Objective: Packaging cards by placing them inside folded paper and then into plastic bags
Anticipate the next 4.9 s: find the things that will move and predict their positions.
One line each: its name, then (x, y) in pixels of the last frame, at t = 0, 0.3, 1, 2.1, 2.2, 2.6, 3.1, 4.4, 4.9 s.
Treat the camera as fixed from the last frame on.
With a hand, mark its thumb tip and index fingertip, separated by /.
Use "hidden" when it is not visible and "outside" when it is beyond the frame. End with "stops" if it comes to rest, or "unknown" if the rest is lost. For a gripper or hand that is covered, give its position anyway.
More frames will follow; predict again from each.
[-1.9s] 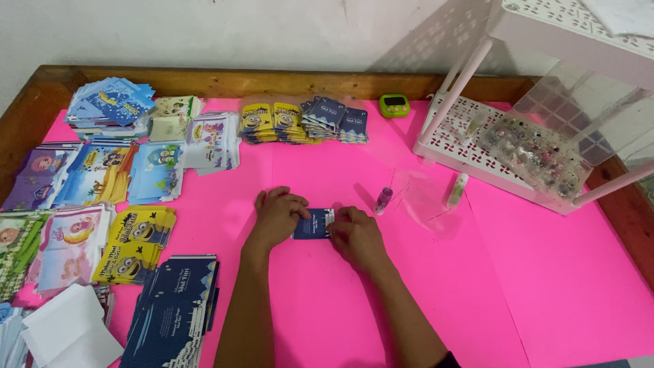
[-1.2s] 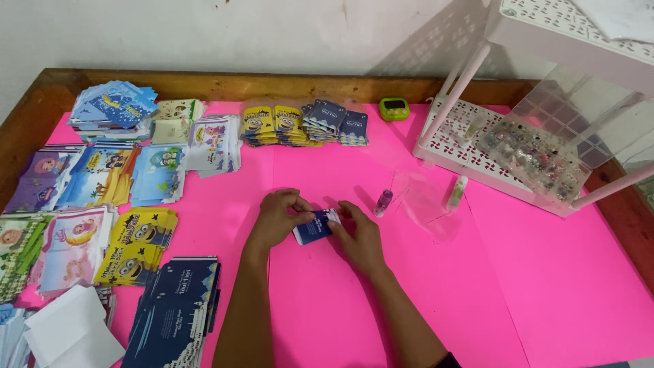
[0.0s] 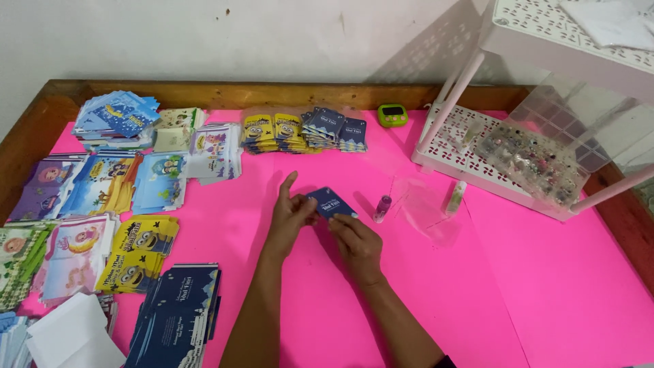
navy blue card envelope: (330, 204) (323, 208) (311, 201) (293, 193) (292, 192) (294, 193) (296, 190) (292, 201) (276, 196)
clear plastic bag: (427, 214) (427, 214) (427, 214) (421, 217) (417, 226) (404, 237) (328, 242) (327, 226) (318, 207)
pile of clear plastic bags: (430, 216) (430, 216) (430, 216) (430, 216) (422, 225) (420, 230) (415, 235) stops
left hand: (313, 200)/(294, 176) (311, 208)/(290, 173) (313, 209)/(300, 180) (296, 201)/(276, 178) (294, 201)/(276, 177) (295, 201)/(278, 177) (298, 201)/(267, 170) (294, 196)/(293, 205) (269, 192)/(276, 200)
right hand: (332, 227)/(329, 224) (341, 221)/(345, 205) (354, 234)/(356, 234) (402, 249)/(409, 241) (400, 251)/(401, 246) (374, 257)/(385, 246) (329, 265)/(332, 244) (328, 221)/(325, 216) (330, 218)/(334, 201)

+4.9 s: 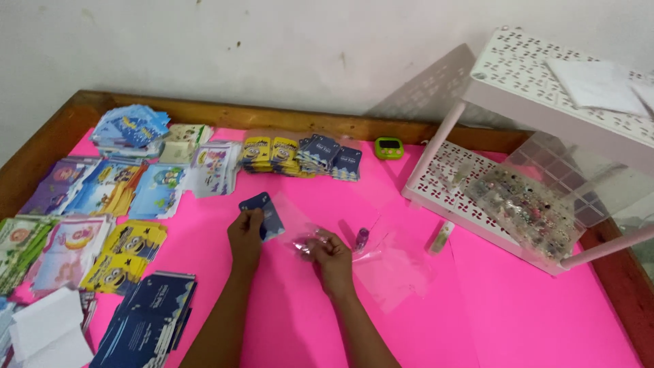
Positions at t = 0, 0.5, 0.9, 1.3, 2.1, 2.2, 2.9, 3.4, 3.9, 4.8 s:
navy blue card envelope: (263, 216) (268, 212) (265, 210) (285, 233) (281, 213) (280, 213) (291, 214) (284, 208) (286, 211) (292, 221)
clear plastic bag: (297, 231) (297, 225) (289, 238) (283, 264) (291, 258) (291, 258) (298, 263) (293, 267) stops
left hand: (256, 211)/(262, 219) (266, 210)/(267, 216) (248, 204)/(269, 206) (279, 221)/(293, 228) (272, 218)/(281, 206) (272, 219)/(279, 203) (280, 223)/(264, 193) (279, 217)/(262, 191) (281, 218)/(266, 191) (286, 223)/(278, 197)
right hand: (307, 244)/(313, 227) (315, 236)/(320, 231) (316, 247)/(317, 237) (311, 251)/(307, 246) (303, 248)/(307, 237) (303, 253)/(306, 238) (303, 252)/(309, 234) (300, 252)/(306, 237) (305, 247)/(304, 242) (304, 244)/(310, 236)

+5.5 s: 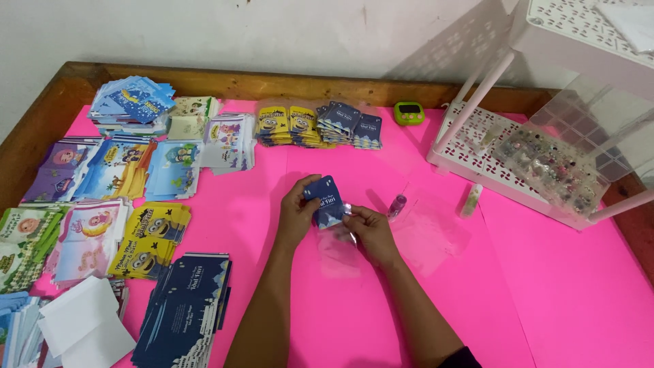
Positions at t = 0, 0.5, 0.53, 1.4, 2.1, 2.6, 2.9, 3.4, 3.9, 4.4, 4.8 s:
navy blue card envelope: (326, 201) (331, 210) (332, 209) (340, 228) (347, 241) (343, 232) (343, 235) (338, 233) (340, 228) (339, 220) (339, 213)
clear plastic bag: (338, 245) (336, 241) (336, 240) (339, 235) (348, 237) (343, 229) (343, 229) (338, 224) (340, 219) (337, 212) (337, 204)
left hand: (318, 204)/(319, 177) (321, 201)/(325, 180) (319, 200)/(322, 178) (335, 206)/(336, 203) (340, 212)/(336, 209) (338, 210)/(337, 203) (340, 213)/(338, 205) (326, 203)/(316, 178) (329, 205)/(322, 179) (326, 199)/(320, 175) (323, 197)/(312, 171)
right hand: (338, 216)/(337, 205) (340, 216)/(338, 206) (341, 215)/(339, 205) (337, 222)/(346, 196) (354, 208)/(355, 192) (346, 215)/(348, 198) (345, 213)/(347, 200) stops

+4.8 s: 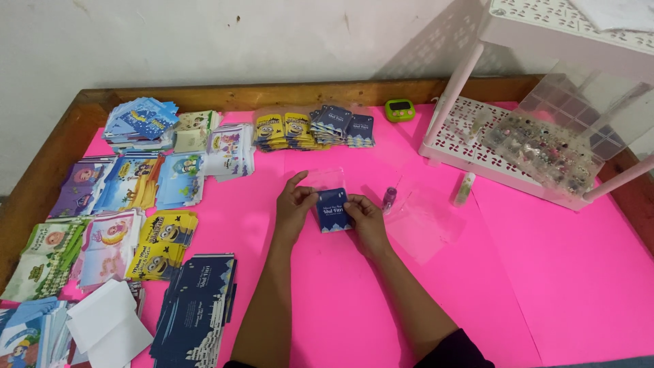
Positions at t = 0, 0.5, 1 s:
navy blue card envelope: (333, 210) (332, 196) (331, 190)
clear plastic bag: (331, 201) (329, 186) (329, 183)

